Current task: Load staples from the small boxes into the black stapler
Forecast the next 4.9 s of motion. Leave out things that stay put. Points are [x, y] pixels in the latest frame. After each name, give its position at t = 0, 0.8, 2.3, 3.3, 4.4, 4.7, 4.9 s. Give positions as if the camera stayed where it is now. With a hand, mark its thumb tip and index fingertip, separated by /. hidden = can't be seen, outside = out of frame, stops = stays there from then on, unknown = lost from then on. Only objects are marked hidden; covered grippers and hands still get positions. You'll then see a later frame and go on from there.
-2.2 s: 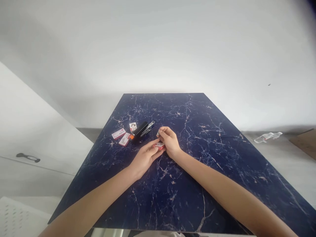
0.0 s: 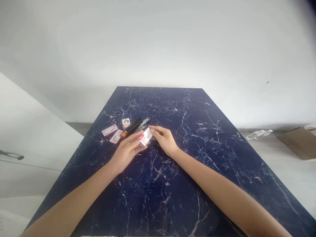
black stapler with orange button: [134, 126] [134, 126] [130, 129] [175, 147] [177, 150] [175, 148] [169, 142]
red and white staple box: [146, 137] [138, 132] hidden [145, 148] [165, 179] [175, 176] [170, 162]
red and white staple box: [116, 136] hidden hidden [150, 155] [157, 165] [155, 160] [155, 160]
staple box with dark red border: [110, 130] [110, 130] [110, 130] [138, 164] [141, 153] [137, 155] [137, 155]
left hand: [141, 139]/[144, 132] [131, 134]/[133, 129] [130, 134]/[128, 134] [146, 156]/[150, 145] [153, 167]/[156, 154] [170, 184]/[177, 177] [164, 171]/[172, 165]
right hand: [150, 130]/[148, 128] [150, 131]/[150, 122] [142, 136]/[139, 117] [178, 149]/[181, 145] [181, 151]/[179, 139] [178, 151]/[178, 143] [176, 147]/[175, 139]

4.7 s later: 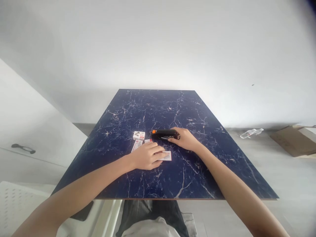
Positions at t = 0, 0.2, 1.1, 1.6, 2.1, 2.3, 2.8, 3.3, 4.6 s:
black stapler with orange button: [164, 134] [160, 131] stops
red and white staple box: [165, 156] [161, 146] [160, 149] [160, 149] [162, 144] [162, 144] [157, 145] [154, 141] [158, 139]
left hand: [161, 162]/[166, 157] [156, 152]/[162, 148] [151, 142]/[152, 133] [157, 154]/[157, 150] [154, 147]/[161, 138] [155, 145]/[161, 139] [153, 142]/[154, 142] [150, 138]/[150, 138] [149, 137]/[153, 134]
right hand: [168, 138]/[169, 133] [167, 136]/[167, 130] [182, 130]/[181, 126] [169, 155]/[165, 148] [167, 149]/[164, 141] [167, 149]/[164, 140] [167, 146]/[164, 140] [169, 141]/[165, 138] [167, 135]/[167, 138]

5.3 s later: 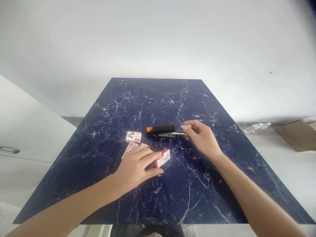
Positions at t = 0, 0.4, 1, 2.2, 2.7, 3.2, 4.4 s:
black stapler with orange button: [161, 131] [161, 131] [162, 131] [171, 139] [169, 140] [171, 139] [174, 140]
red and white staple box: [162, 158] [164, 158] [164, 158] [164, 158] [165, 163] [178, 165] [161, 151]
small white printed box: [133, 137] [133, 137] [133, 137] [133, 137] [143, 145] [136, 142] [136, 142]
silver strip of staples: [186, 126] [178, 132] [178, 133] hidden hidden hidden hidden
left hand: [161, 168]/[161, 153] [152, 153]/[155, 145] [149, 136]/[150, 123] [158, 155]/[165, 143] [144, 148]/[151, 137] [170, 157]/[174, 131] [164, 158]/[167, 142]
right hand: [184, 127]/[183, 127] [180, 132]/[178, 131] [190, 129]/[186, 126] [179, 142]/[180, 147] [162, 164]/[168, 156] [180, 175]/[180, 165] [174, 149]/[178, 122]

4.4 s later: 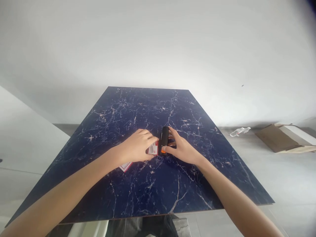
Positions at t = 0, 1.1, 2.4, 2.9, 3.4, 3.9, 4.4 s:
black stapler with orange button: [164, 140] [159, 141] [158, 142] [159, 142] [159, 141] [159, 141] [182, 128]
staple box with dark red border: [125, 166] [125, 166] [134, 156] [151, 146] [151, 145] [151, 146] [176, 133]
small white printed box: [131, 143] [131, 143] [131, 143] [139, 136] [147, 130] [151, 134] [173, 124]
left hand: [156, 156]/[159, 142] [145, 156]/[152, 142] [134, 165]/[139, 149] [147, 155]/[152, 127] [148, 134]/[151, 130] [149, 161]/[152, 128] [178, 145]/[174, 117]
right hand: [164, 147]/[167, 125] [161, 149]/[161, 132] [161, 149]/[161, 132] [161, 149]/[160, 131] [161, 149]/[161, 131] [160, 150]/[160, 130] [184, 127]/[184, 119]

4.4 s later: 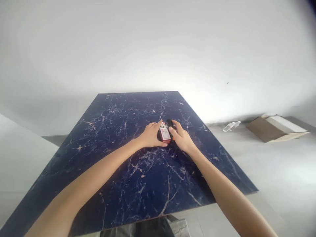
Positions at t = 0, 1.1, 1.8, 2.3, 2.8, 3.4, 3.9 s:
black stapler with orange button: [171, 129] [199, 121] stops
staple box with dark red border: [165, 134] [193, 126] stops
small white printed box: [163, 126] [186, 119] stops
left hand: [168, 145]/[163, 119] [134, 150]/[138, 137] [135, 149]/[139, 137] [135, 151]/[139, 138] [135, 151]/[138, 138] [132, 148]/[135, 143] [132, 169]/[118, 185]
right hand: [172, 128]/[172, 120] [145, 147]/[143, 134] [146, 148]/[143, 136] [146, 147]/[143, 137] [146, 147]/[144, 137] [149, 147]/[154, 149] [150, 154]/[162, 160]

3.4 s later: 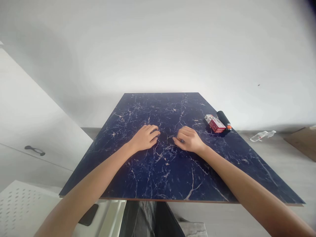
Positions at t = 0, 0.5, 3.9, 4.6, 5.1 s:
left hand: [157, 137]/[160, 134] [168, 145]/[159, 154] unknown
right hand: [174, 138]/[178, 141] [176, 143]/[187, 150] [175, 143]/[188, 149] [176, 141]/[188, 147] [192, 125]/[199, 131]

